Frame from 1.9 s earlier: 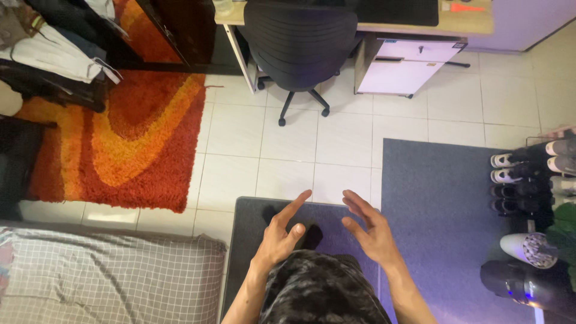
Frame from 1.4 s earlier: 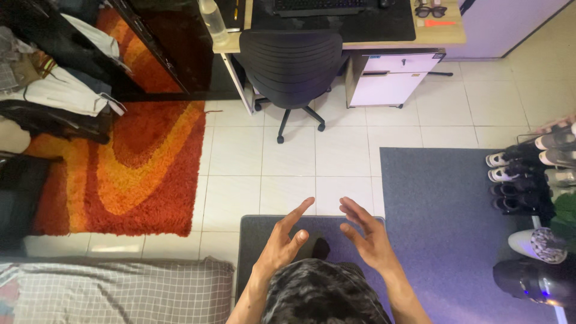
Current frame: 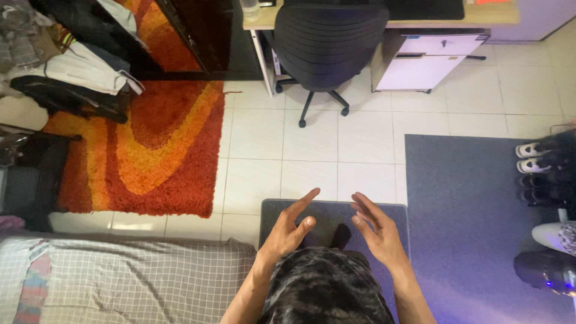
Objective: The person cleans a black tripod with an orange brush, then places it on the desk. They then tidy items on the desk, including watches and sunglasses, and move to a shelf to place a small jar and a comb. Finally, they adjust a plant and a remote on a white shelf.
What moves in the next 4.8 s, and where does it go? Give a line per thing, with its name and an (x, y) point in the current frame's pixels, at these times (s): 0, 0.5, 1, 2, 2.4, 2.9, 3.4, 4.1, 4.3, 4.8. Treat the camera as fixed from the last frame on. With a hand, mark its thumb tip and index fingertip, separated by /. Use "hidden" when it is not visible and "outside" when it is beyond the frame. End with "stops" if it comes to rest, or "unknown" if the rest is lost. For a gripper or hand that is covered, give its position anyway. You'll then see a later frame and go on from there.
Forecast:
left hand: (312, 221)/(316, 190) (259, 210)/(267, 184) (250, 177)/(256, 160) (255, 58)/(257, 60) (261, 36)/(264, 38) outside outside outside outside outside
right hand: (354, 217)/(357, 194) (307, 207)/(308, 184) (294, 180)/(295, 160) (282, 74)/(282, 62) (290, 54)/(293, 44) (290, 5)/(297, 0) outside (430, 4)/outside (455, 10)/(464, 5) (497, 3)/(504, 1)

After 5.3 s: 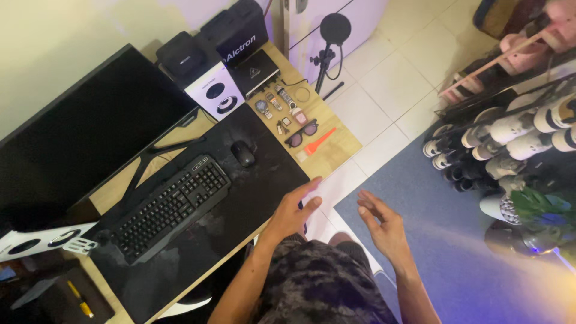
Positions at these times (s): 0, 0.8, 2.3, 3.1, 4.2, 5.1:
left hand: (322, 199)/(319, 177) (289, 138)/(281, 131) (278, 136)/(279, 132) (277, 137)/(274, 130) (274, 135)/(271, 128) (273, 131)/(273, 135)
right hand: (361, 211)/(362, 193) (336, 116)/(330, 113) (282, 129)/(279, 128) (280, 129)/(274, 127) (276, 131)/(280, 129) (276, 128)/(281, 128)

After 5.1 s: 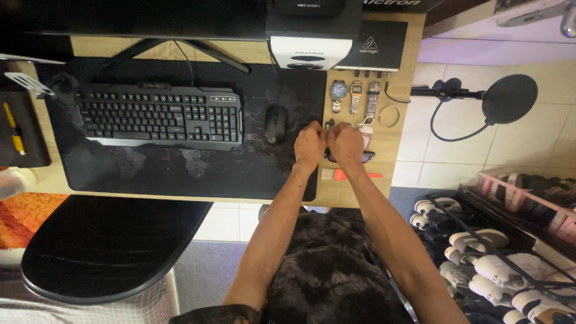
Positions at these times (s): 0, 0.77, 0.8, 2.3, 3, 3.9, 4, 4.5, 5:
right hand: (330, 130)/(334, 132) (339, 129)/(340, 129) (341, 129)/(341, 129) (343, 133)/(344, 127) (362, 130)/(362, 122) (355, 139)/(367, 138) (354, 140)/(364, 137) (348, 135)/(360, 135) (348, 135)/(360, 134)

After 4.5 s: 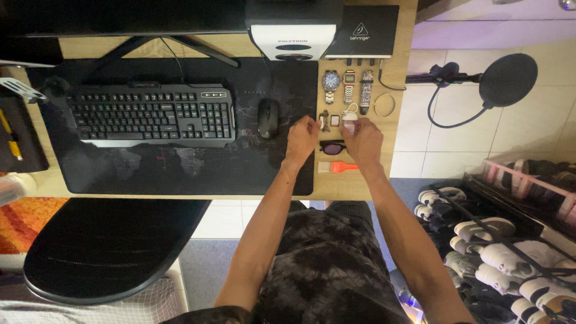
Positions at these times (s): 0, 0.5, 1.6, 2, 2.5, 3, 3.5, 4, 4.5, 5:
left hand: (319, 121)/(314, 126) (320, 121)/(314, 126) (314, 170)/(310, 158) (320, 176)/(320, 160) (318, 171)/(319, 160) (320, 172)/(316, 155) (314, 150)/(317, 142) (315, 153)/(318, 140) (315, 152)/(318, 140) (322, 172)/(319, 155)
right hand: (342, 126)/(354, 125) (342, 126)/(355, 124) (380, 171)/(384, 159) (375, 172)/(379, 164) (375, 168)/(378, 164) (375, 168)/(379, 160) (377, 153)/(376, 143) (373, 152)/(375, 142) (373, 150)/(374, 140) (378, 167)/(381, 157)

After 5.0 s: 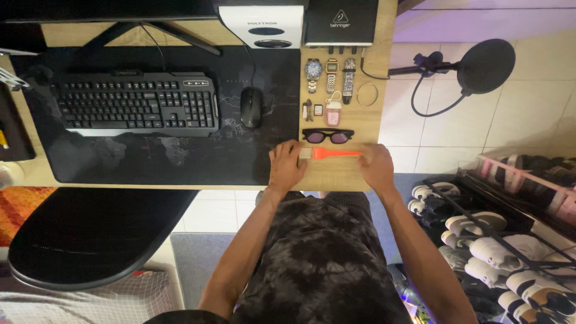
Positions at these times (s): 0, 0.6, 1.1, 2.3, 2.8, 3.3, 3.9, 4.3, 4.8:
thin metal bangle bracelet: (367, 94) (367, 94) (367, 94) (368, 94) (368, 101) (327, 152) (327, 168) (327, 167) (357, 117)
left hand: (304, 161)/(302, 144) (305, 160)/(306, 147) (305, 158)/(305, 145) (303, 160)/(300, 142) (303, 160)/(300, 142) (315, 153)/(318, 138) (323, 150)/(336, 163) (322, 147)/(334, 160) (298, 146)/(303, 138)
right hand: (361, 156)/(364, 146) (361, 157)/(362, 152) (362, 154)/(362, 150) (369, 114)/(375, 83) (366, 115)/(371, 90) (327, 164)/(335, 140) (317, 182)/(321, 158) (316, 178)/(321, 156) (348, 128)/(365, 110)

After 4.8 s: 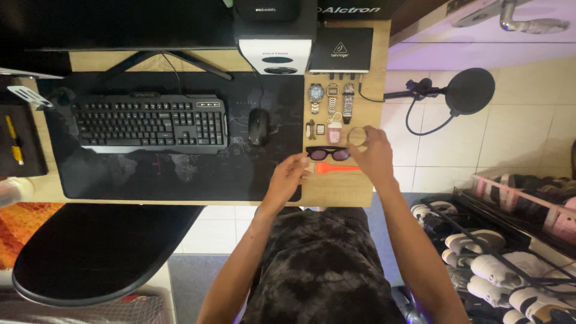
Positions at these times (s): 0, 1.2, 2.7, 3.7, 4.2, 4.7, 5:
left hand: (304, 161)/(308, 155) (290, 166)/(287, 160) (298, 192)/(288, 173) (291, 248)/(281, 238) (261, 310)/(252, 297) outside outside
right hand: (349, 146)/(364, 129) (367, 137)/(367, 130) (389, 195)/(388, 195) (351, 216)/(360, 212) (291, 257)/(287, 248) outside/(227, 313) outside

